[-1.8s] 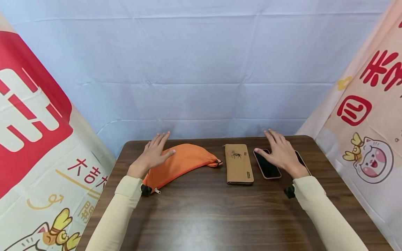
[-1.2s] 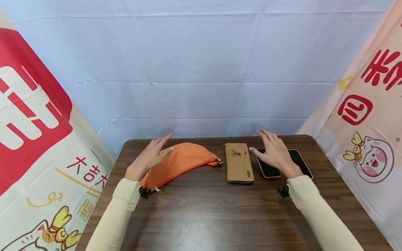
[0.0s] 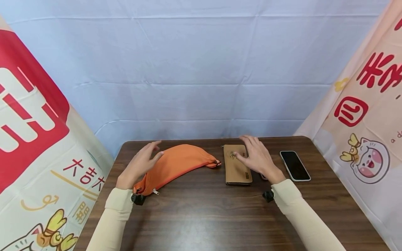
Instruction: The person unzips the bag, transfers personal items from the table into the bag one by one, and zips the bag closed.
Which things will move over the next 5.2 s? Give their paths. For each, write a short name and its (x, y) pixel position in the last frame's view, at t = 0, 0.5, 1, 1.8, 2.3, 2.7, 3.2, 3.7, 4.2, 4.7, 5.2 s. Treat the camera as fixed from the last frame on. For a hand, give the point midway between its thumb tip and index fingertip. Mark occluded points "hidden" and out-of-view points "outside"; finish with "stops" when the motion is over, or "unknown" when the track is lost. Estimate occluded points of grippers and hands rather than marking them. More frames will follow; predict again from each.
left hand: (168, 147) (164, 149) (161, 151) (158, 156) (158, 160) (157, 164) (155, 166) (156, 168) (154, 170) stops
right hand: (241, 145) (235, 147) (230, 149) (222, 153) (212, 159) (206, 162) (197, 166) (192, 171) (187, 174) (181, 177) (176, 180)

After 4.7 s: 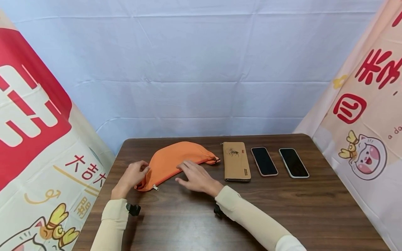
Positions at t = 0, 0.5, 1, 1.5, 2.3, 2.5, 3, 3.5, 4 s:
left hand: (155, 167) (154, 169) (155, 171) (156, 172) (156, 172) (156, 173) (156, 176) stops
right hand: (181, 174) (176, 177) (172, 181) (170, 183) (167, 185) stops

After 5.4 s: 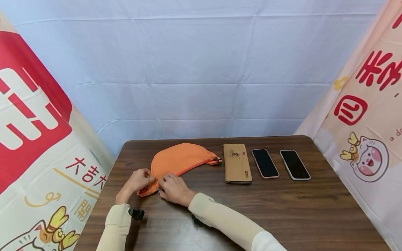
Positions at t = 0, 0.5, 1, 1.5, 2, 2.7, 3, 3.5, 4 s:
right hand: (165, 189) (165, 188) (165, 188) (165, 188) (167, 188) (169, 188) (169, 187) (170, 186) (173, 183)

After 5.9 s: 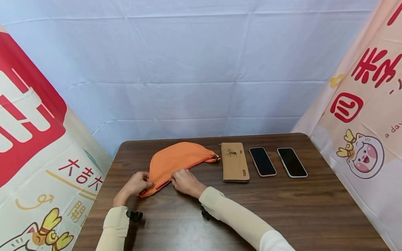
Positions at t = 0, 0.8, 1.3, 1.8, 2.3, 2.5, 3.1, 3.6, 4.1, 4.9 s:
right hand: (176, 179) (179, 178) (182, 176) (183, 175) (186, 173) (187, 172) (191, 170) (192, 169) (195, 167) (200, 165)

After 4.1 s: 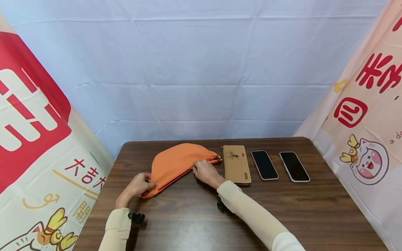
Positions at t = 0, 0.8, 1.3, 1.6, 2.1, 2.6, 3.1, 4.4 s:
right hand: (197, 169) (202, 167) (203, 165) (204, 164) (206, 163) (208, 161) (210, 160) (215, 154)

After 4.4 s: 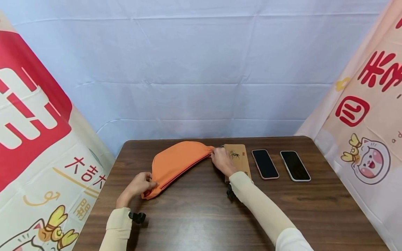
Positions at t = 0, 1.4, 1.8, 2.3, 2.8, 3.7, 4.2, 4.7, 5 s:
left hand: (160, 184) (164, 178) (170, 171) (179, 166) (187, 168) (191, 170) stops
right hand: (216, 153) (216, 152) (215, 153) (203, 163) (197, 168) (196, 172) stops

